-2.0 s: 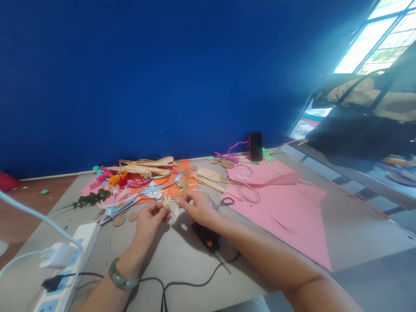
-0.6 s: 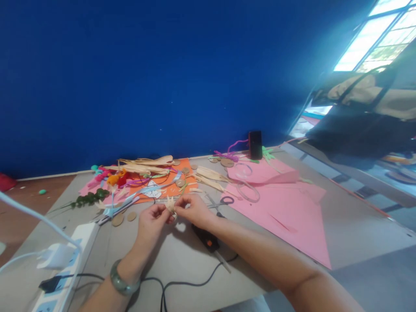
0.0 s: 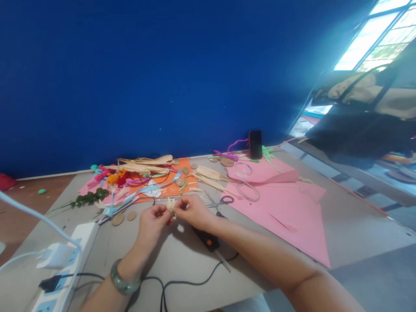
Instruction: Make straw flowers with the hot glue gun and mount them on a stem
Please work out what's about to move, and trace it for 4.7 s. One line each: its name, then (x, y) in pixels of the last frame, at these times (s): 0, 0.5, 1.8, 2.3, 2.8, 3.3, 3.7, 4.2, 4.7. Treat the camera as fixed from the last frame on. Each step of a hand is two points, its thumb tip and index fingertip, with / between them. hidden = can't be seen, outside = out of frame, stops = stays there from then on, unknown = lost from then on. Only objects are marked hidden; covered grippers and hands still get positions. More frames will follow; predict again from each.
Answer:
cream straw flower: (171, 205) (171, 205) (166, 204) (163, 199) (166, 198) (164, 197) (156, 193) (156, 195) (176, 202)
left hand: (174, 210)/(171, 214) (176, 209)/(172, 214) (171, 207)/(170, 211) (167, 203)/(165, 205) (166, 202)/(166, 201) (173, 207)/(172, 208) (165, 201)/(164, 202) (167, 202)/(165, 205) (179, 212)/(179, 213)
right hand: (176, 211)/(176, 213) (177, 211)/(177, 214) (169, 216)/(173, 214) (174, 213)/(176, 216) (177, 206)/(178, 210) (174, 207)/(175, 210) (179, 215)/(176, 210) (183, 202)/(183, 206) (182, 196)/(184, 199)

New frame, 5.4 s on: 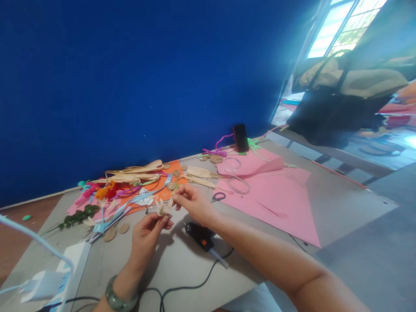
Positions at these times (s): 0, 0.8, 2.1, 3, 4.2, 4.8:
right hand: (172, 195)/(176, 199) (171, 203)/(175, 201) (172, 207)/(176, 206) (174, 208)/(176, 205) (171, 204)/(175, 206) (174, 195)/(180, 208)

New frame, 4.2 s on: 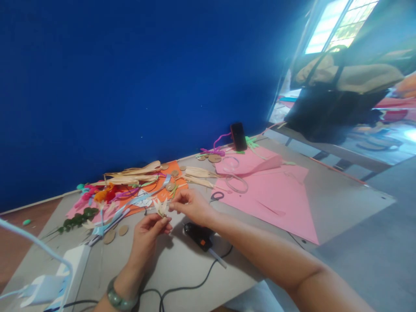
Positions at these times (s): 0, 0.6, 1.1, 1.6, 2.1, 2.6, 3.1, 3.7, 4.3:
black hot glue gun: (198, 236) (198, 236) (198, 236) (197, 237) (196, 224) (176, 207) stops
right hand: (169, 205)/(173, 207) (172, 196)/(177, 208) (176, 188)/(179, 206) (211, 226)/(206, 226) (206, 227)/(197, 220) (177, 214)/(178, 214) stops

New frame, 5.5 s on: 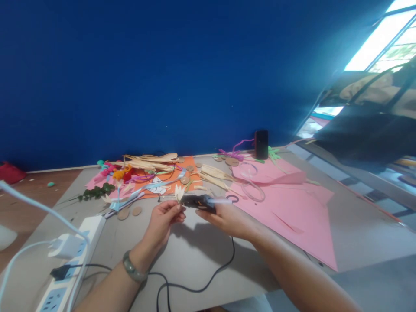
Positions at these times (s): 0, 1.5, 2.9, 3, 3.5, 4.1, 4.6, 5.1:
right hand: (198, 208)/(200, 214) (200, 209)/(200, 212) (200, 211)/(200, 214) (200, 209)/(201, 213) (201, 211)/(202, 214) (203, 207)/(200, 208) (202, 210)/(204, 216) (202, 208)/(198, 206)

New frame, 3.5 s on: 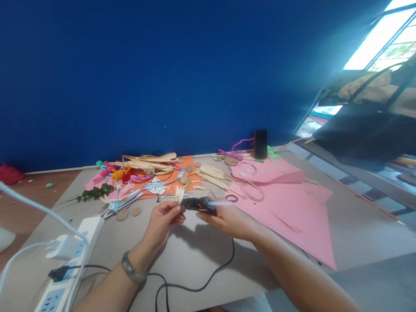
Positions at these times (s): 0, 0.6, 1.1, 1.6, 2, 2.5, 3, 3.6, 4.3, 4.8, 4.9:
right hand: (199, 211)/(200, 214) (201, 207)/(199, 208) (200, 210)/(203, 216) (201, 208)/(196, 206) (200, 208)/(197, 206) (199, 207)/(197, 207) (199, 206)/(213, 219) (198, 208)/(201, 210) (199, 210)/(198, 209) (199, 211)/(196, 209) (199, 209)/(196, 206)

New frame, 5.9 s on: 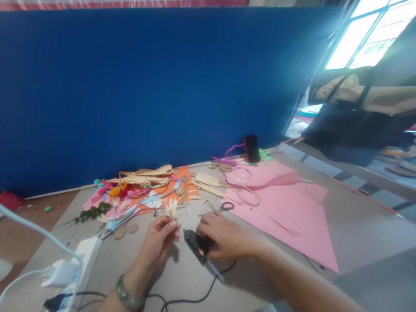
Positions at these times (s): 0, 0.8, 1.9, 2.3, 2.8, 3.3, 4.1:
cream straw flower: (172, 211) (185, 218) (185, 217) (185, 217) stops
left hand: (176, 221)/(172, 224) (188, 233)/(185, 238) (185, 230)/(184, 230) stops
right hand: (210, 254)/(204, 240) (187, 220)/(191, 219) (188, 220)/(193, 224) (188, 221)/(192, 226) (190, 222)/(193, 224) (189, 221)/(192, 224) (186, 224)/(188, 226)

